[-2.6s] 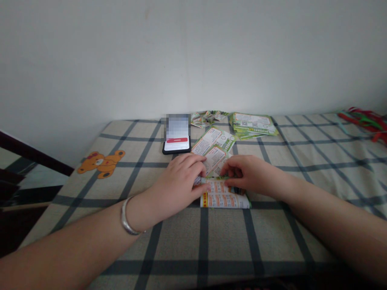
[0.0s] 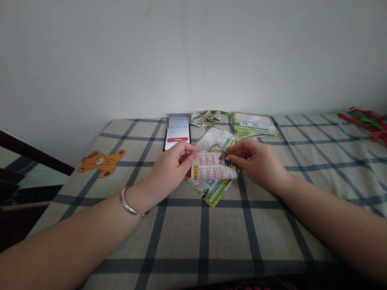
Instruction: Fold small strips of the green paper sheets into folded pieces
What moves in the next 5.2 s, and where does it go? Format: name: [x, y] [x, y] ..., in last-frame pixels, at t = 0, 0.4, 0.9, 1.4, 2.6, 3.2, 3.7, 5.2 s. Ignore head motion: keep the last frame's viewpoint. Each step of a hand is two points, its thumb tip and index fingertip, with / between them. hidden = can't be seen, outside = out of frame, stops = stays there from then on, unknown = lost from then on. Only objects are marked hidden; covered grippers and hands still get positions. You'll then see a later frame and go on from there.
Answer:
left hand: [196, 156]/[199, 152] [196, 160]/[198, 158] [198, 161]/[198, 159] [197, 162]/[197, 160] [200, 166]/[198, 167] [204, 177]/[198, 166] [204, 176]/[207, 178] [204, 183]/[209, 185]
right hand: [227, 158]/[226, 153] [225, 160]/[225, 156] [224, 162]/[223, 160] [222, 161]/[223, 160] [218, 171]/[217, 166] [216, 173]/[218, 165] [216, 174]/[216, 173] [220, 185]/[213, 186]

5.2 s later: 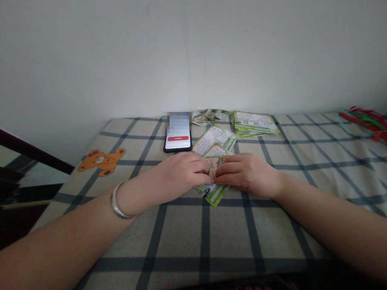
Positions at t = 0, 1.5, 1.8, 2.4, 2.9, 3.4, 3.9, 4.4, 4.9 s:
folded printed paper strip: [213, 171] [214, 170] [213, 170] [214, 171] [213, 171] [214, 169] [215, 169] [215, 167] [218, 163]
left hand: [206, 182]/[211, 184] [193, 179]/[198, 188] [189, 176]/[195, 190] [187, 178]/[193, 190] [192, 183]/[199, 178] [197, 183]/[200, 180] [197, 182]/[201, 179] [201, 177]/[204, 174] [205, 182]/[213, 177]
right hand: [222, 184]/[215, 185] [239, 179]/[234, 188] [242, 179]/[237, 188] [245, 178]/[236, 184] [236, 182]/[228, 180] [235, 179]/[228, 176] [232, 176]/[231, 177] [233, 176]/[226, 177] [233, 176]/[234, 177]

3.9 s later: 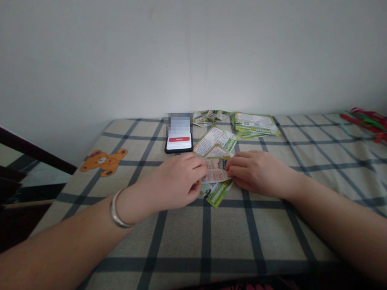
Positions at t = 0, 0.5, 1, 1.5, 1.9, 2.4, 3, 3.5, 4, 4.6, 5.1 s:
folded printed paper strip: [216, 170] [216, 169] [219, 164] [222, 166] [222, 168] [223, 172] [226, 177] [225, 176] [224, 176] [224, 176] [222, 172]
left hand: [199, 183]/[203, 180] [203, 178]/[206, 175] [207, 183]/[214, 178] [207, 183]/[217, 175] [204, 183]/[216, 176] [204, 183]/[218, 176] [206, 181]/[218, 174] [206, 181]/[215, 176] [204, 181]/[214, 177] [204, 181]/[214, 173] [203, 175]/[213, 170]
right hand: [234, 178]/[233, 178] [235, 177]/[228, 179] [234, 177]/[236, 178] [232, 185]/[236, 185] [238, 186]/[234, 184] [241, 184]/[227, 187] [250, 187]/[233, 193] [234, 176]/[231, 176] [228, 171]/[225, 169] [229, 169]/[230, 171] [230, 170]/[228, 167]

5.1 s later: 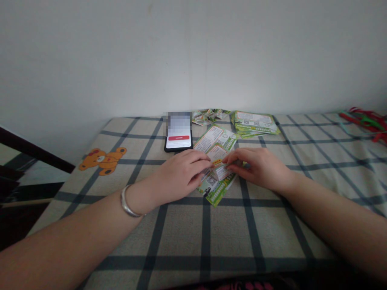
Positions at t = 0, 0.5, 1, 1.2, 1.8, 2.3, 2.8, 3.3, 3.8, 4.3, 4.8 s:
folded printed paper strip: [222, 170] [221, 171] [220, 170] [220, 170] [220, 170] [218, 169] [217, 169] [218, 169] [217, 170] [214, 165] [214, 162]
left hand: [203, 173]/[213, 167] [205, 184]/[216, 182] [201, 183]/[217, 179] [199, 180]/[217, 180] [198, 180]/[216, 181] [201, 176]/[215, 180] [199, 168]/[206, 170] [201, 165]/[207, 166] [207, 167]/[207, 166] [209, 168]/[208, 163] [208, 168]/[205, 161]
right hand: [230, 168]/[228, 165] [233, 183]/[224, 183] [232, 176]/[225, 178] [231, 175]/[226, 176] [223, 166]/[225, 166] [221, 164]/[222, 163] [220, 164]/[222, 161] [220, 163]/[222, 162] [219, 167]/[223, 164] [216, 167]/[223, 162] [215, 166]/[223, 161]

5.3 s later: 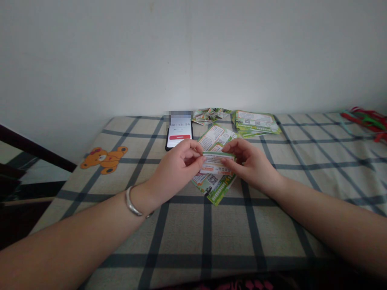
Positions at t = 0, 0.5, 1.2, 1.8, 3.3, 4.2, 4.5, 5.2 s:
left hand: [207, 160]/[202, 156] [210, 168]/[207, 159] [205, 164]/[205, 163] [203, 158]/[202, 162] [208, 160]/[207, 158] [206, 159]/[205, 155] [206, 159]/[204, 158] [204, 164]/[207, 166]
right hand: [221, 162]/[222, 155] [223, 157]/[225, 154] [225, 157]/[227, 153] [226, 155]/[226, 152] [219, 164]/[221, 163] [221, 161]/[223, 157] [220, 161]/[226, 161] [223, 167]/[225, 168]

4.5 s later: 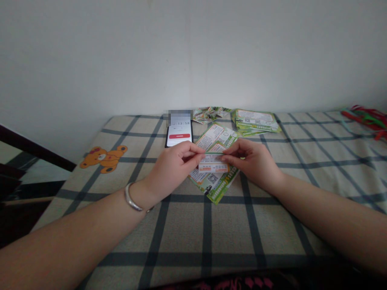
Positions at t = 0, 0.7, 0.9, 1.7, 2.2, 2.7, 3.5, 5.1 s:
folded printed paper strip: [212, 163] [213, 162] [213, 165] [211, 167] [211, 168] [210, 169] [210, 169] [204, 170]
left hand: [205, 157]/[204, 156] [204, 162]/[206, 164] [204, 159]/[205, 161] [202, 161]/[202, 163] [204, 161]/[203, 161] [204, 167]/[201, 167] [203, 169]/[199, 171] [196, 171]/[199, 172]
right hand: [220, 159]/[225, 159] [223, 165]/[225, 166] [222, 162]/[226, 163] [217, 162]/[220, 163] [218, 163]/[217, 161] [215, 165]/[214, 165] [213, 173]/[213, 165] [212, 179]/[197, 181]

